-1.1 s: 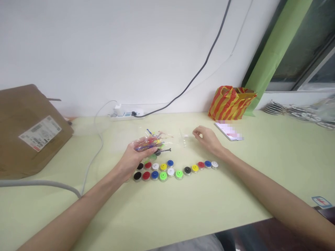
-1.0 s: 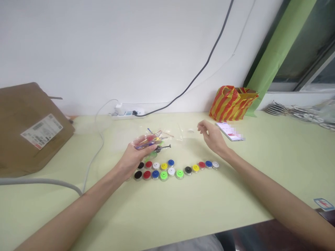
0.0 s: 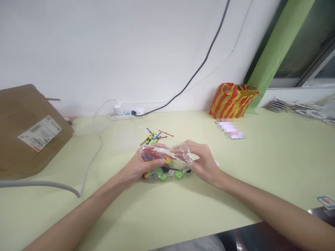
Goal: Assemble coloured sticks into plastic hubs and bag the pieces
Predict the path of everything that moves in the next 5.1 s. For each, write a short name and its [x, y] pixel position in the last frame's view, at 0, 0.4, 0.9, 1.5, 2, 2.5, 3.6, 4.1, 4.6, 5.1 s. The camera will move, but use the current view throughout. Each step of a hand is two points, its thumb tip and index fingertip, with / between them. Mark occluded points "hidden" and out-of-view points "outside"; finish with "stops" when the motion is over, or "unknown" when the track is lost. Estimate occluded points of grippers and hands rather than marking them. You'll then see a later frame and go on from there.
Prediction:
clear plastic bag: [170, 159] [167, 137] [168, 145] [169, 143] [173, 136] [149, 136] [156, 127] [158, 128] [156, 131] [159, 132]
bunch of assembled coloured spinners: [163, 163] [157, 147] [156, 152] [164, 154] [166, 149] [149, 148] [156, 134] [159, 131] [157, 133] [159, 134]
left hand: [167, 161]/[168, 149] [154, 140]/[160, 137] [157, 144]/[159, 142] [162, 153]/[164, 143] [159, 146]/[160, 143] [138, 131]/[143, 129] [152, 103]/[144, 91] [158, 111]/[152, 95] [156, 118]/[157, 120] [159, 119]/[157, 122]
right hand: [179, 154]/[172, 156] [184, 145]/[186, 145] [187, 141]/[199, 143] [184, 140]/[185, 138] [194, 124]/[196, 121] [144, 111]/[139, 103] [166, 107]/[162, 102] [165, 110]/[165, 107] [165, 114]/[163, 113] [167, 118]/[167, 121]

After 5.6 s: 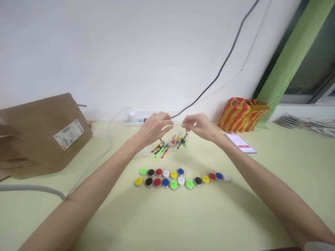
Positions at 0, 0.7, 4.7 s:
clear plastic bag: [174, 139] [173, 142] [215, 143]
bunch of assembled coloured spinners: [175, 142] [173, 145] [218, 145]
left hand: [172, 128]/[173, 127] [169, 129]/[161, 134] unknown

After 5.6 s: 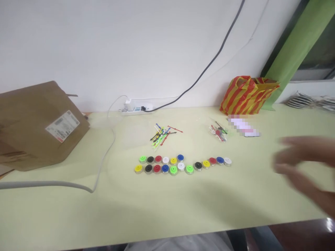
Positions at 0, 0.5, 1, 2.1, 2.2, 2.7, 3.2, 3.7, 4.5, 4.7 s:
blue plastic hub: [181, 158] [180, 159] [176, 147] stops
blue arrow stick: hidden hidden hidden [172, 134] [174, 135] [173, 131] [172, 126] [183, 132] [181, 138] [182, 139]

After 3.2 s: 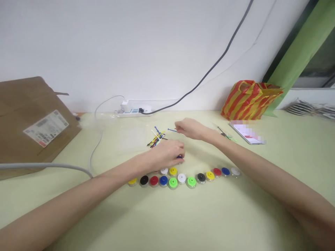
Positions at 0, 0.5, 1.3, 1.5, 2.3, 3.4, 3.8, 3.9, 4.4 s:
blue arrow stick: [173, 130] [185, 138] [183, 144] [184, 145] [171, 148] [183, 151] stops
left hand: [183, 161]/[180, 162] [182, 147]/[174, 146] [178, 146]/[166, 151] [179, 147]/[168, 152] [180, 144]/[170, 153] [178, 152]/[169, 156] [174, 155]/[169, 159] [174, 154]/[169, 159] [177, 154]/[168, 158]
right hand: [181, 131]/[180, 133] [187, 140]/[186, 141] [183, 148]/[185, 151] [180, 147]/[188, 150] [182, 147]/[184, 146] [181, 155]/[186, 155] [183, 153]/[187, 155] [184, 152]/[187, 155] [182, 155]/[182, 154]

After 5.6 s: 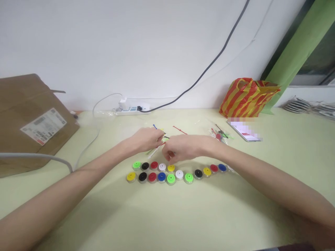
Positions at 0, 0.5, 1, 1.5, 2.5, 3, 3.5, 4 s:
left hand: [160, 143]/[158, 145] [157, 145]/[155, 148] [157, 140]/[155, 141] [154, 137]/[152, 140] [155, 138]/[152, 140] [155, 136]/[154, 140] [157, 136]/[156, 138] [168, 130]/[167, 131]
right hand: [173, 164]/[175, 164] [177, 154]/[179, 154] [181, 138]/[180, 140] [181, 135]/[180, 136] [181, 135]/[181, 135] [181, 134]/[182, 135] [182, 133]/[182, 135] [170, 130]/[169, 129]

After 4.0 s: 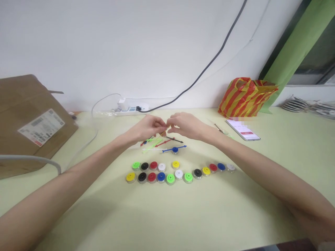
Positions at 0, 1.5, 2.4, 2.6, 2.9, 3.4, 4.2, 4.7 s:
blue plastic hub: [175, 150] [175, 150] [175, 150] [175, 150] [175, 150] [178, 148] [185, 145] [189, 143]
blue arrow stick: [174, 149] [174, 149] [174, 149] [174, 149] [174, 149] [181, 146] [194, 146] [193, 143]
yellow plastic hub: [176, 165] [176, 165] [176, 163] [178, 157] [186, 140] [195, 138] [199, 142] [198, 141]
yellow arrow stick: [163, 130] [176, 161] [181, 165] [183, 158] [186, 139] [198, 138] [201, 142] [200, 142]
left hand: [167, 130]/[167, 132] [173, 168]/[165, 169] [172, 162]/[166, 163] [175, 157]/[165, 158] [172, 142]/[171, 143] [180, 150]/[175, 149] [195, 141]/[184, 146] [166, 152]/[164, 156]
right hand: [169, 130]/[168, 129] [186, 165]/[189, 168] [182, 163]/[185, 161] [185, 157]/[188, 156] [190, 142]/[195, 142] [195, 139]/[200, 139] [201, 142]/[206, 144] [184, 139]/[182, 141]

